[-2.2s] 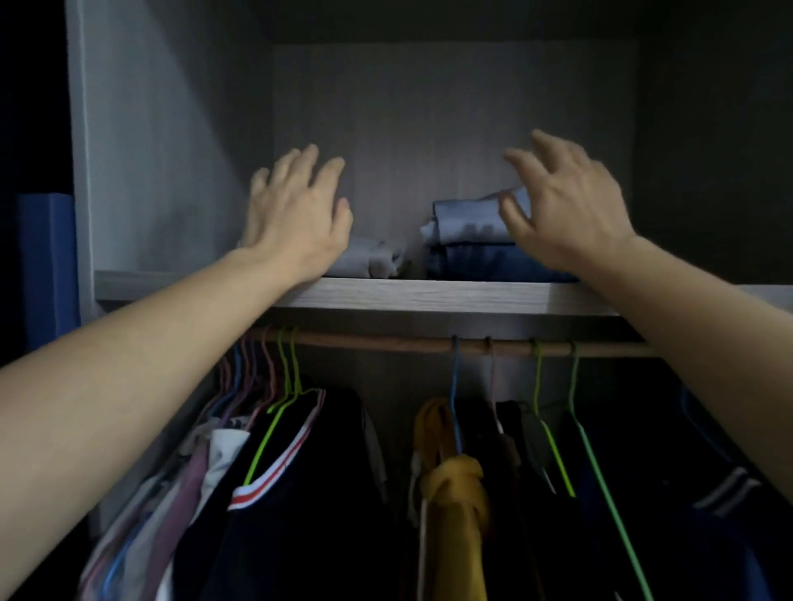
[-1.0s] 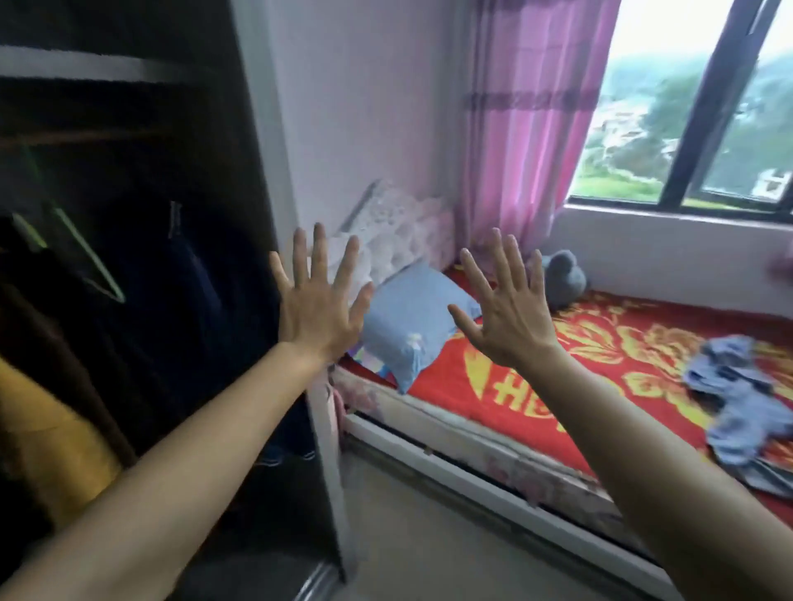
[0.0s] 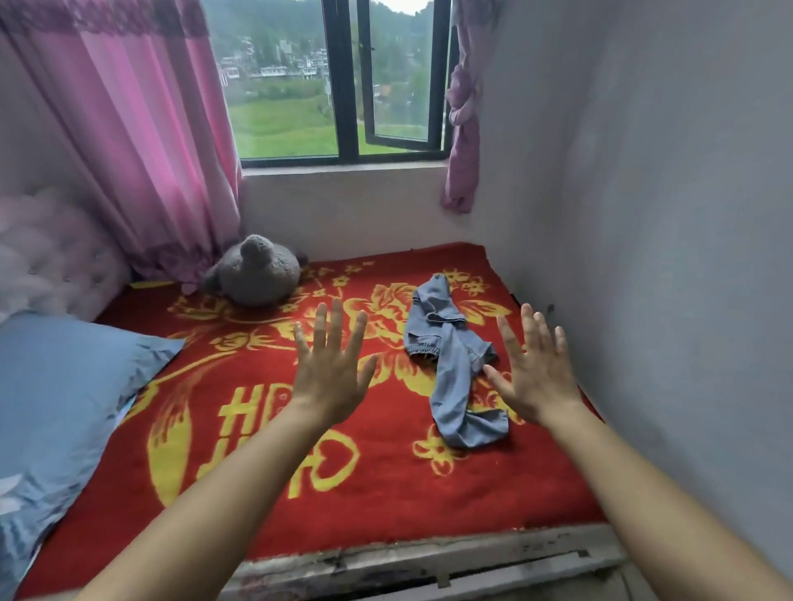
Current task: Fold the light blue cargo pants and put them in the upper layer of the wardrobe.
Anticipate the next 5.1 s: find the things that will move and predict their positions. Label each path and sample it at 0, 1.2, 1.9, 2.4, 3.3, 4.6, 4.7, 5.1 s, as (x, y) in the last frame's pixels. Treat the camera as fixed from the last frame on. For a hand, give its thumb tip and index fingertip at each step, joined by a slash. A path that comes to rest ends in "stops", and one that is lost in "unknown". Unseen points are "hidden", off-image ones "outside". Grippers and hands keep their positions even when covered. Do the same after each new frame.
light blue cargo pants: (451, 353) (451, 353) (457, 353) (443, 372) (415, 373) (424, 398) (423, 395) (405, 379)
left hand: (375, 355)/(356, 314) (416, 343)/(405, 336) (406, 389)/(398, 379) (409, 402)/(411, 391) (366, 355)/(362, 357) (438, 436)/(433, 440) (431, 435)/(428, 435) (375, 382)/(375, 379)
right hand: (486, 372)/(506, 319) (446, 338)/(452, 321) (434, 354)/(430, 349) (443, 412)/(441, 410) (467, 381)/(465, 371) (472, 400)/(488, 386) (462, 394)/(467, 371) (422, 378)/(429, 363)

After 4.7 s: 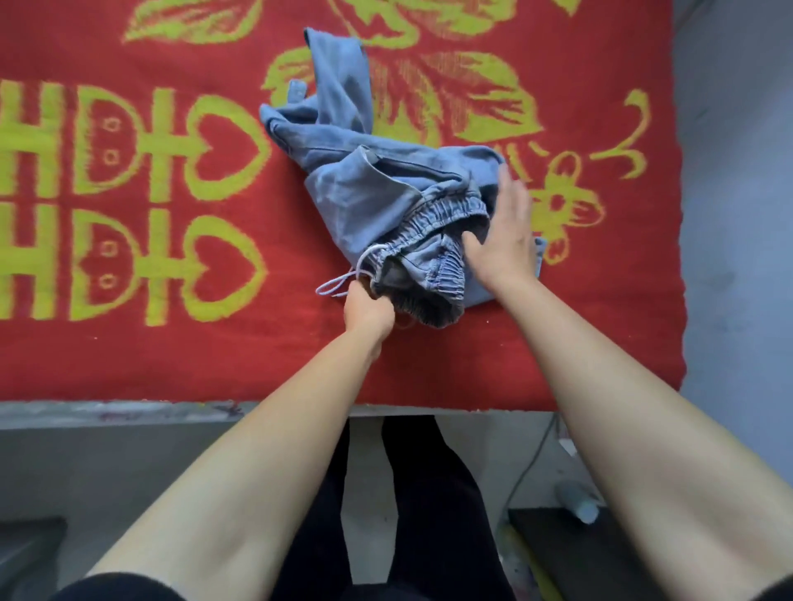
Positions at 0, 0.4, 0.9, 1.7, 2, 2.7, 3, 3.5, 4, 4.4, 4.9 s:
light blue cargo pants: (390, 198) (344, 176) (261, 206) hidden hidden hidden hidden hidden (260, 84) (290, 199) (323, 270)
left hand: (388, 291)/(383, 282) (244, 203)/(250, 188) (131, 196)/(99, 176) unknown
right hand: (469, 230)/(499, 176) (388, 183)/(416, 139) (346, 167)/(351, 156) unknown

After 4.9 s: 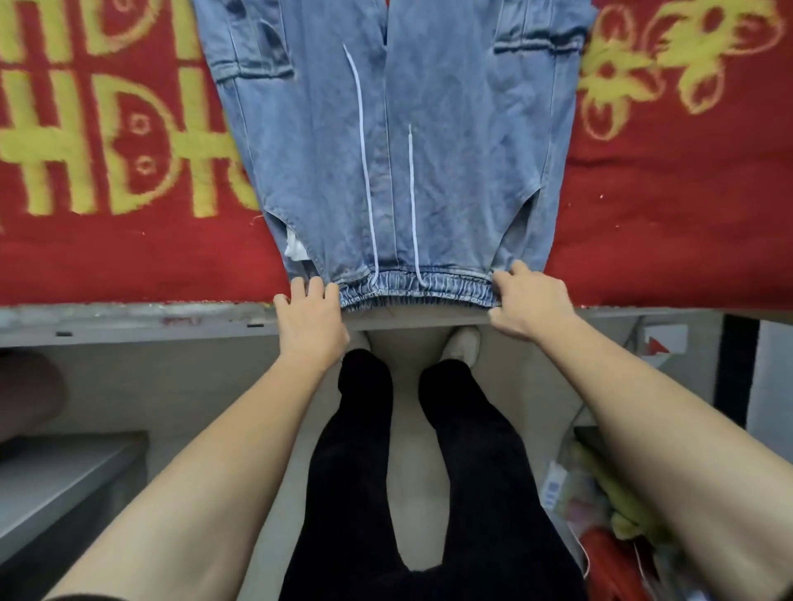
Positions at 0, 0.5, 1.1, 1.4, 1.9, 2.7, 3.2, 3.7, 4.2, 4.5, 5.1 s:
light blue cargo pants: (396, 130) (405, 134) (412, 136) (407, 138) (330, 99) (321, 135) (328, 174) (302, 100) (323, 98) (327, 81) (281, 86)
left hand: (334, 328)/(325, 307) (417, 245)/(400, 202) (546, 254)/(520, 255) (520, 266)/(526, 260) (366, 255)/(339, 248) (311, 286)/(306, 284) (300, 324)/(304, 321) (253, 160)/(243, 155) (279, 104)/(252, 104) (277, 102)/(249, 103) (230, 112)/(212, 111)
right hand: (498, 306)/(498, 285) (545, 164)/(567, 171) (601, 110)/(602, 114) (601, 113)/(588, 112) (369, 18)/(366, 16) (373, 158)/(408, 166) (386, 258)/(409, 259) (354, 94)/(365, 60) outside outside outside

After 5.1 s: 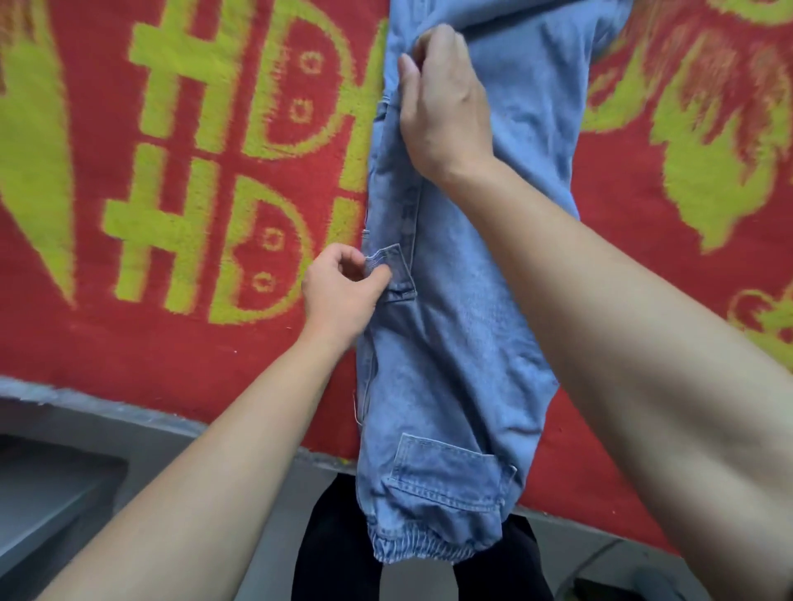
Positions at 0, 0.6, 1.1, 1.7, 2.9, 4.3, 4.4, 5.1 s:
light blue cargo pants: (458, 273) (454, 247) (474, 161) (479, 110) (477, 117) (455, 300) (451, 311) (514, 547)
left hand: (384, 269)/(369, 268) (367, 246)/(352, 236) (441, 25)/outside (414, 10)/outside (409, 14)/outside (406, 519)/(357, 480) (411, 523)/(391, 495) outside
right hand: (412, 51)/(420, 59) (446, 64)/(470, 46) outside outside (478, 3)/outside (459, 501)/(498, 482) (451, 505)/(472, 491) outside

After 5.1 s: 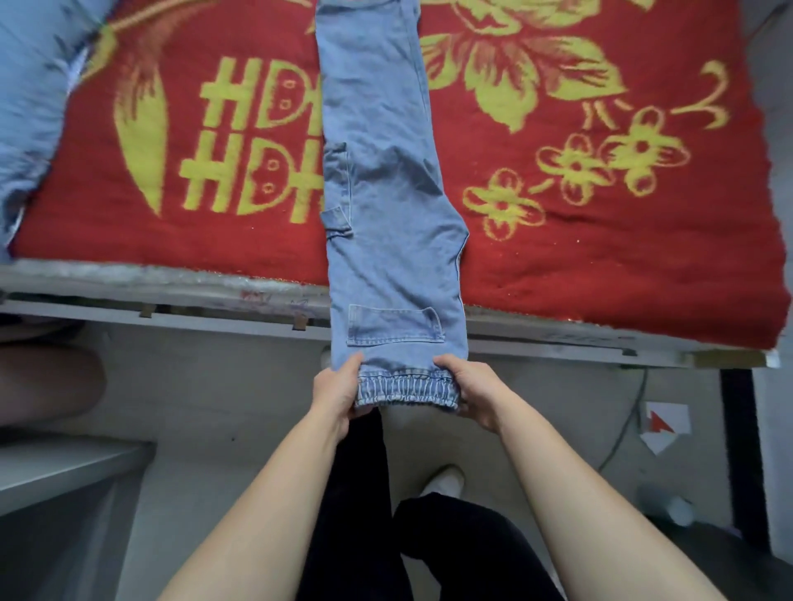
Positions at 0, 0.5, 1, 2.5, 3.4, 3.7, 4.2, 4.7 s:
light blue cargo pants: (390, 204) (387, 178) (379, 166) (362, 138) (374, 141) (373, 130) (372, 127) (375, 139)
left hand: (365, 355)/(366, 364) (348, 304)/(354, 314) (381, 261)/(367, 231) (333, 240)/(340, 240) (327, 136)/(311, 147) (326, 137)/(313, 147) (325, 128)/(313, 137) (342, 46)/(339, 44)
right hand: (433, 364)/(430, 373) (440, 289)/(440, 298) (403, 228)/(419, 210) (419, 218)/(429, 220) (410, 125)/(422, 116) (408, 126)/(421, 119) (409, 99)/(424, 101) (392, 37)/(414, 37)

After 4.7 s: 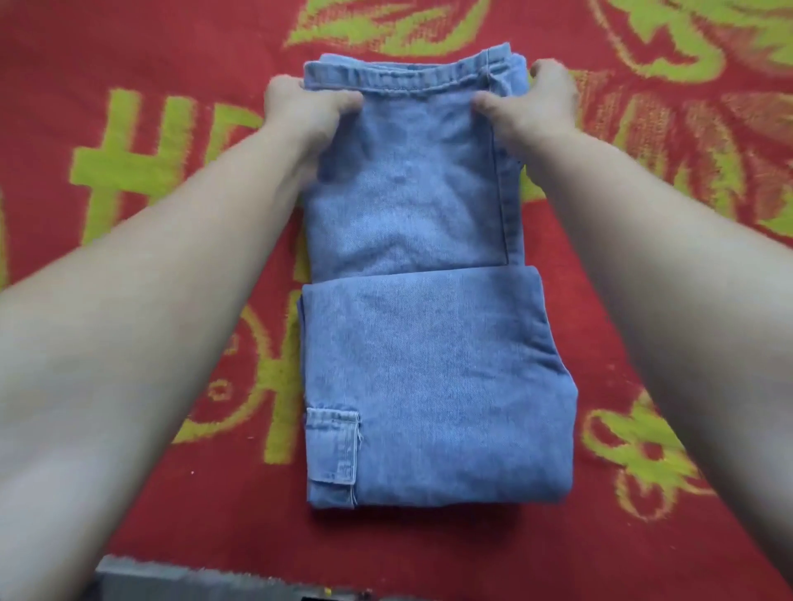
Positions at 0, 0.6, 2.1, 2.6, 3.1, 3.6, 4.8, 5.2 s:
light blue cargo pants: (421, 285) (434, 408) (436, 510) hidden hidden hidden hidden hidden
left hand: (366, 104)/(360, 98) (325, 463)/(339, 430) (360, 476)/(363, 388) unknown
right hand: (476, 88)/(514, 80) (550, 419)/(515, 372) (499, 454)/(466, 384) unknown

